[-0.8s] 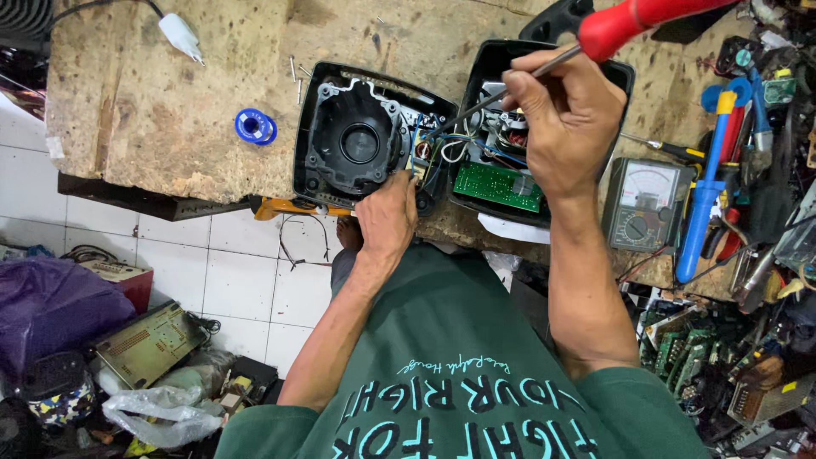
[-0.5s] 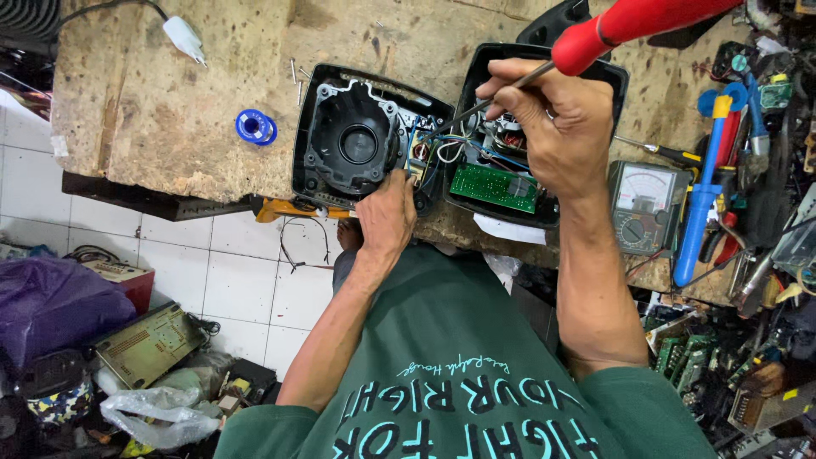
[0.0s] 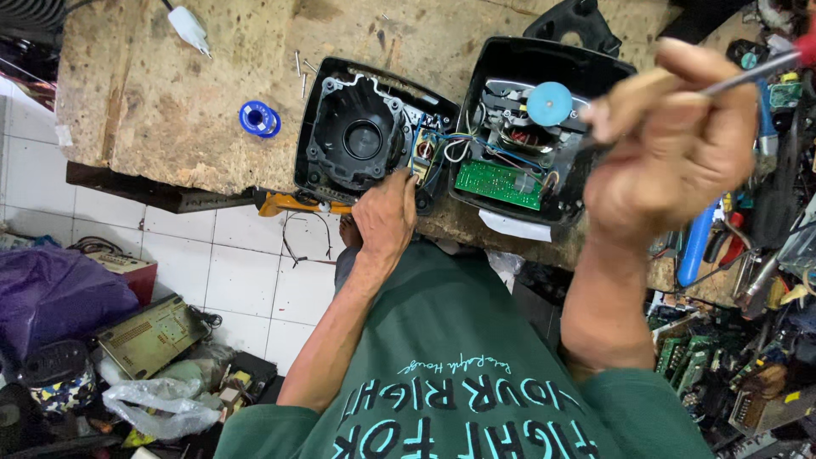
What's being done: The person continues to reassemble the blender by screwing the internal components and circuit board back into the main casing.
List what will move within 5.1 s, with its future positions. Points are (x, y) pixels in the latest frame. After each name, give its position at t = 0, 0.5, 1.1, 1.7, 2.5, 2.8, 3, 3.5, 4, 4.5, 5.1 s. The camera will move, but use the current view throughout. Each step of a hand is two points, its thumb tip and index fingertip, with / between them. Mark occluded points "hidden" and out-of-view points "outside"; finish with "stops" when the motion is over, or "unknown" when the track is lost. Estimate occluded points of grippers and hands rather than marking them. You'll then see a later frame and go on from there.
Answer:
red-handled screwdriver: (784, 60) (524, 125) (487, 139) (784, 164) (637, 137) (619, 134) (616, 128) (611, 116) (632, 111) (639, 110) (643, 110)
left hand: (415, 179)/(409, 173) (431, 191)/(404, 171) (424, 190)/(416, 176) (437, 196)/(407, 177) (436, 112)/(427, 117) (425, 101)/(434, 101) (422, 104)/(422, 115) (432, 105)/(434, 107) (457, 211)/(437, 165) (431, 190)/(428, 166) (438, 187)/(428, 152)
right hand: (673, 91)/(655, 56) (513, 180)/(509, 161) (489, 188)/(484, 174) (709, 169)/(682, 158) (565, 136)/(559, 126) (547, 131)/(543, 123) (546, 126)/(541, 117) (542, 118)/(538, 109) (556, 113)/(556, 103) (800, 279)/(758, 257) (596, 165)/(620, 149)

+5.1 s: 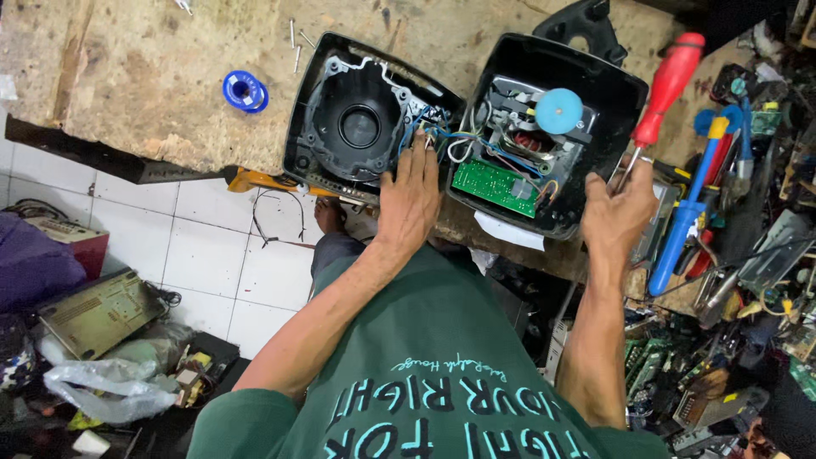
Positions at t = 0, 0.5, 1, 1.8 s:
red-handled screwdriver: (646, 131) (649, 148) (682, 129) (622, 79)
black blender casing with motor and green circuit board: (546, 135) (552, 159) stops
left hand: (434, 185)/(429, 149) (437, 198)/(430, 152) (418, 202)/(408, 182) (424, 194)/(405, 162)
right hand: (594, 180)/(618, 167) (604, 190)/(623, 185) (653, 172)/(656, 148) (456, 143)/(458, 142)

